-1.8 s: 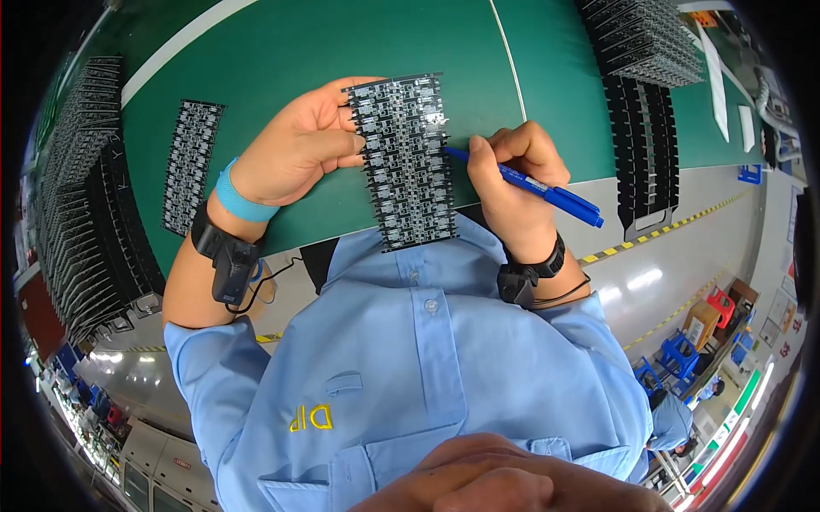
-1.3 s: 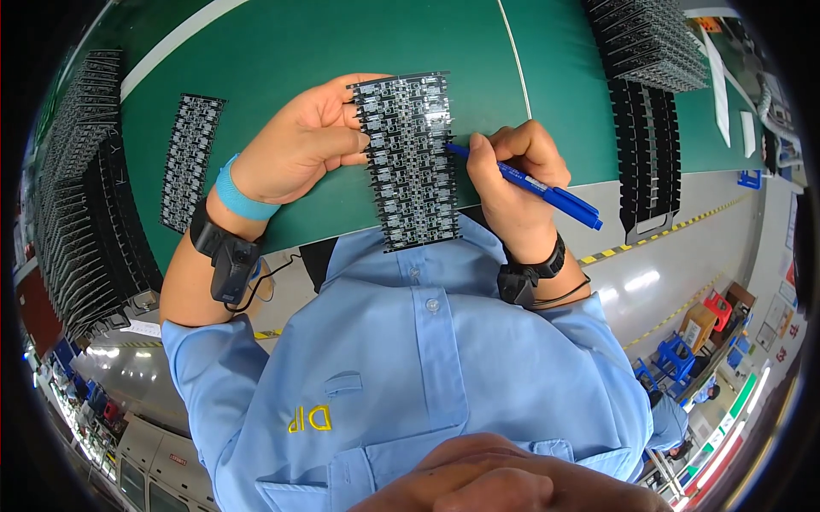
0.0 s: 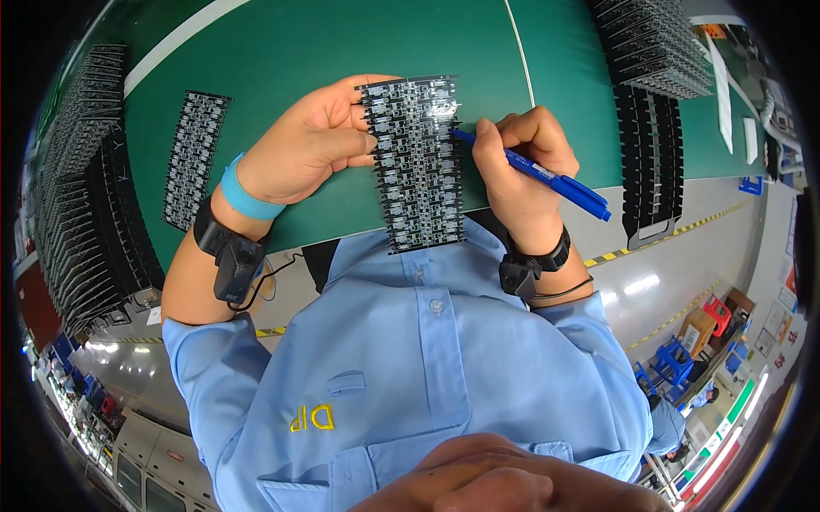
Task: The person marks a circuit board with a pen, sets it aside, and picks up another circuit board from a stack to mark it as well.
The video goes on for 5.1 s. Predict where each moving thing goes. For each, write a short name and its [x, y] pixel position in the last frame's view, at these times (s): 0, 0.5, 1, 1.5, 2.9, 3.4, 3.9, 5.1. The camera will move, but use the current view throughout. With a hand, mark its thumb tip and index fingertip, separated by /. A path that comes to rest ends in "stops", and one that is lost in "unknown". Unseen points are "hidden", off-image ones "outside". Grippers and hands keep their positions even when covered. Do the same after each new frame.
black circuit board panel: [416, 164] [417, 172] [417, 173] [418, 173] [420, 183] [416, 174] [407, 97] [466, 89]
blue marker pen: [536, 173] [545, 174] [538, 172] hidden [538, 171] [567, 183] [514, 170] [510, 149]
left hand: [374, 143]/[415, 83] [376, 150]/[419, 92] [375, 152]/[423, 96] [382, 150]/[419, 95] [382, 159]/[423, 106] [376, 147]/[416, 91] [348, 98]/[357, 21] [328, 72]/[340, 29]

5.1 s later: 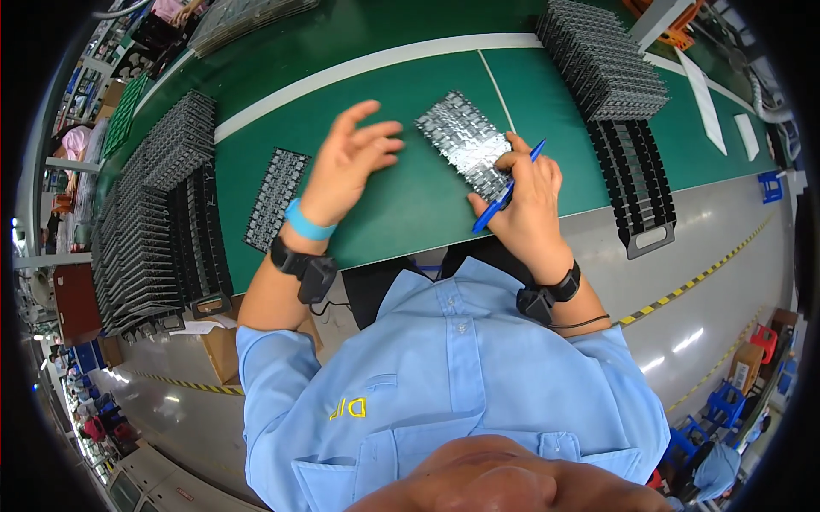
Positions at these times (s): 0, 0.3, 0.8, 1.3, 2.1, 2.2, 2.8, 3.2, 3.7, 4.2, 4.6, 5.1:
black circuit board panel: [471, 148] [501, 139] [511, 135] stops
black circuit board panel: [275, 198] [275, 198] [275, 198] [279, 187] [445, 200] [447, 201] [446, 207] stops
blue marker pen: [509, 188] [532, 178] [546, 177] [551, 175] [496, 205] [498, 205] [485, 179] [483, 187] [474, 187] [472, 188] [472, 188] [479, 192]
left hand: [380, 139]/[385, 112] [188, 306]/[263, 200] [275, 438]/[292, 418] [281, 193]/[253, 174] [427, 182]/[437, 153] [426, 182]/[437, 154] [429, 186]/[440, 158] stops
right hand: [480, 198]/[503, 163] [506, 183]/[531, 150] [513, 176]/[539, 146] [513, 178]/[541, 143] [456, 201]/[482, 193] [455, 204]/[479, 194] [437, 161]/[441, 158] [436, 167]/[456, 172] [428, 167]/[450, 172] [426, 166]/[448, 171] [426, 166]/[449, 170] [436, 169]/[457, 175]

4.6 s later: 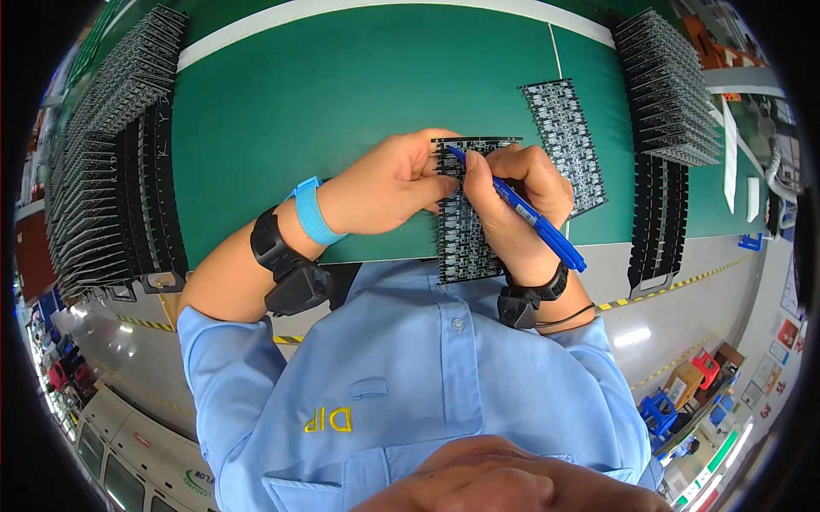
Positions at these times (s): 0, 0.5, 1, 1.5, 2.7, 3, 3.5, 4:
blue marker pen: [519, 207] [525, 214] [521, 219] [518, 219] [517, 228] [527, 231] [519, 242] [516, 240]
left hand: [461, 183]/[477, 141] [458, 183]/[476, 142] [453, 187]/[477, 144] [452, 187]/[476, 144] [443, 189]/[478, 147] stops
right hand: [465, 159]/[496, 176] [476, 166]/[504, 184] [469, 171]/[498, 188] [469, 171]/[495, 187] [468, 182]/[494, 199] [475, 186]/[501, 203] [471, 197]/[496, 214] [468, 195]/[492, 212]

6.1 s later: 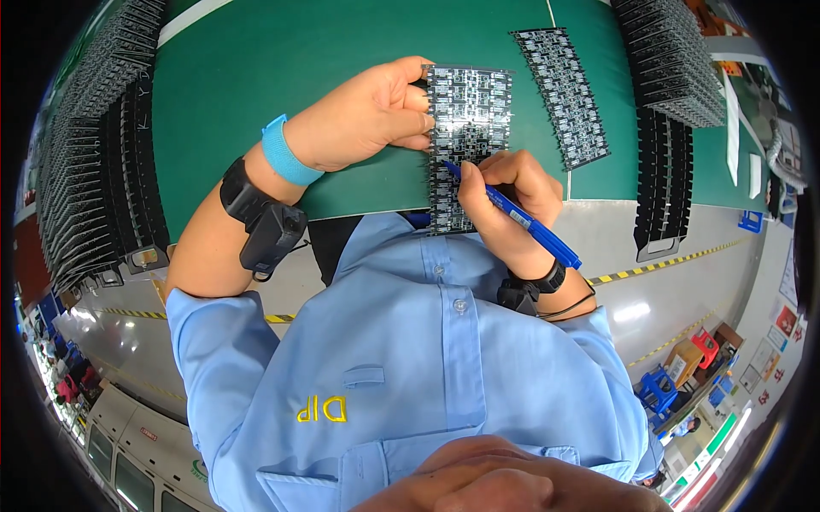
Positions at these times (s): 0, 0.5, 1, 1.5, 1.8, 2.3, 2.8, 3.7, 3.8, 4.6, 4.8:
blue marker pen: [514, 214] [510, 213] [531, 217] [512, 218] [510, 216] [523, 217] [514, 228] [523, 228] [524, 233] [512, 239] [511, 238]
left hand: [437, 119]/[470, 81] [441, 118]/[472, 80] [436, 111]/[464, 76] [438, 106]/[461, 71] [432, 107]/[456, 70] [437, 105]/[460, 71] [437, 102]/[455, 69] stops
right hand: [464, 167]/[488, 184] [460, 166]/[486, 181] [478, 169]/[506, 188] [462, 173]/[485, 191] [458, 173]/[484, 188] [469, 177]/[497, 191] [466, 183]/[489, 201] [468, 184]/[497, 204] [471, 192]/[497, 210] [462, 196]/[489, 213] [462, 196]/[489, 213]

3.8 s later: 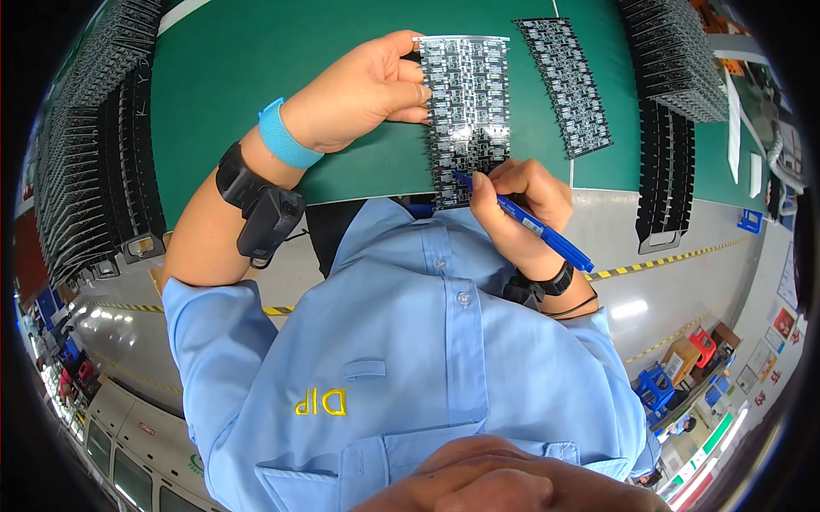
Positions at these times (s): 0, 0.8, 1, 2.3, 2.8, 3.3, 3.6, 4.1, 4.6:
black circuit board panel: [468, 120] [467, 119] [467, 119] [467, 118] [468, 118] [452, 115] [453, 113] [452, 112] hidden
blue marker pen: [527, 220] [515, 226] [514, 225] [517, 238] [515, 238] [563, 230] stops
left hand: [440, 85]/[461, 51] [435, 87]/[458, 51] [434, 86]/[457, 52] [437, 86]/[457, 53] [438, 85]/[458, 53] [421, 81]/[436, 49] stops
right hand: [473, 177]/[500, 196] [464, 182]/[492, 200] [464, 182]/[491, 199] [465, 199]/[492, 214] [466, 196]/[493, 214] [520, 187]/[542, 205] [513, 190]/[535, 211] stops

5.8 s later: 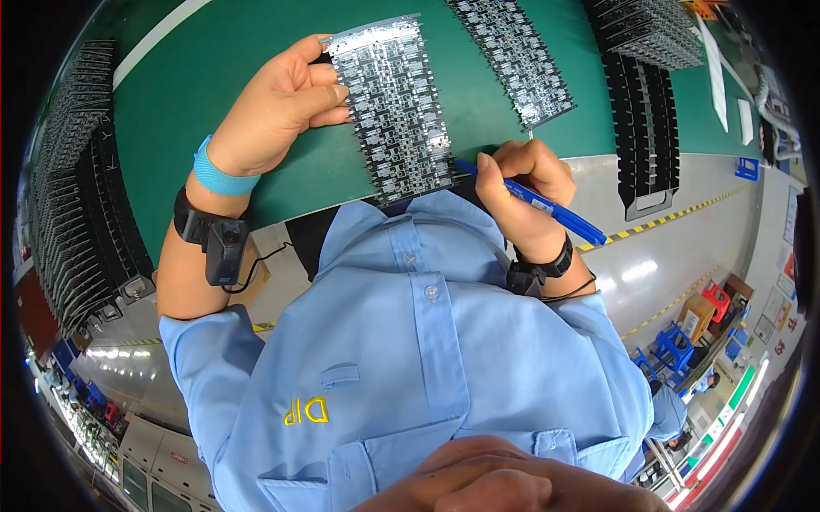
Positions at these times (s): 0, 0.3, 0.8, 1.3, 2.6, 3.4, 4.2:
black circuit board panel: [393, 108] [393, 109] [393, 108] [393, 108] [394, 112] [398, 123] [400, 134]
blue marker pen: [536, 201] [526, 192] [525, 189] [535, 185] [526, 176] [522, 174] [536, 175]
left hand: [346, 88]/[363, 47] [347, 87]/[364, 50] [348, 87]/[365, 49] [348, 88]/[364, 50] [348, 87]/[366, 51] [354, 95]/[370, 60] [358, 102]/[380, 61]
right hand: [472, 160]/[501, 179] [468, 151]/[496, 168] [466, 148]/[494, 165] [472, 145]/[502, 164] [465, 133]/[492, 150] [461, 133]/[489, 149] [475, 129]/[504, 147]

